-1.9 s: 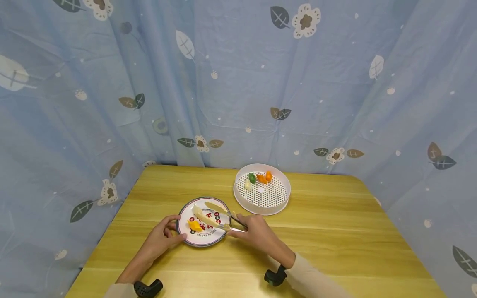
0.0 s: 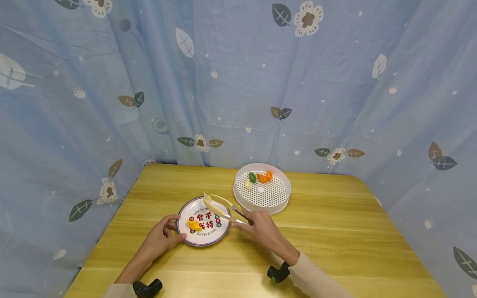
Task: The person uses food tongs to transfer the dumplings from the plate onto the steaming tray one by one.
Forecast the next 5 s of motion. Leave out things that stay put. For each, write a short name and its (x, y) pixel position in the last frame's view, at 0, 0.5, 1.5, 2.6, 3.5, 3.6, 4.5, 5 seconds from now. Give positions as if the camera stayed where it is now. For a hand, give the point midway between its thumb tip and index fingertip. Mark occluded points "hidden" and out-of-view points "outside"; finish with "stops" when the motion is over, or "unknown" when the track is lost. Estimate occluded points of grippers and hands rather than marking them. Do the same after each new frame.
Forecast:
food tongs with cream tips: (232, 213) (245, 205) (275, 200) (278, 197) (273, 195) (270, 196) (242, 212) (229, 223)
pale cream dumpling: (207, 199) (223, 190) (256, 184) (260, 186) hidden hidden (262, 191) (262, 191)
right hand: (234, 220) (249, 210) (278, 207) (282, 209) (276, 202) (273, 203) (246, 216) (235, 234)

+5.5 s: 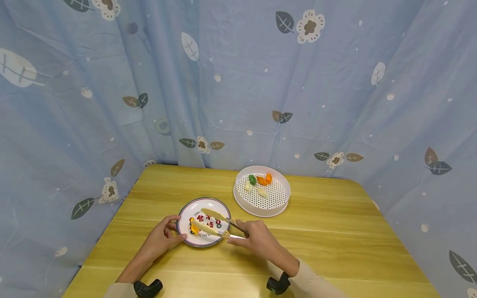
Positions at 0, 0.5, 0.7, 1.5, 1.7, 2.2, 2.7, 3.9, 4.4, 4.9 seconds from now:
food tongs with cream tips: (225, 228) (223, 233) (222, 236) (222, 234) (225, 230) (238, 220) (255, 213) (288, 199) stops
yellow dumpling: (194, 227) (194, 227) (194, 227) (198, 222) (202, 218) (215, 205) (233, 195) (272, 185) (272, 186) (270, 189)
right hand: (229, 237) (227, 243) (226, 245) (225, 241) (232, 241) (241, 230) (257, 217) (290, 205) (292, 210) unknown

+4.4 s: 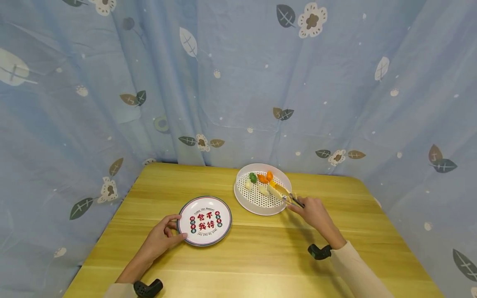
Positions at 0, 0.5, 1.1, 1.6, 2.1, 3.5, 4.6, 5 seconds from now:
food tongs with cream tips: (287, 197) (288, 195) (288, 192) (279, 199) (262, 211) (246, 225) (244, 228) (242, 228)

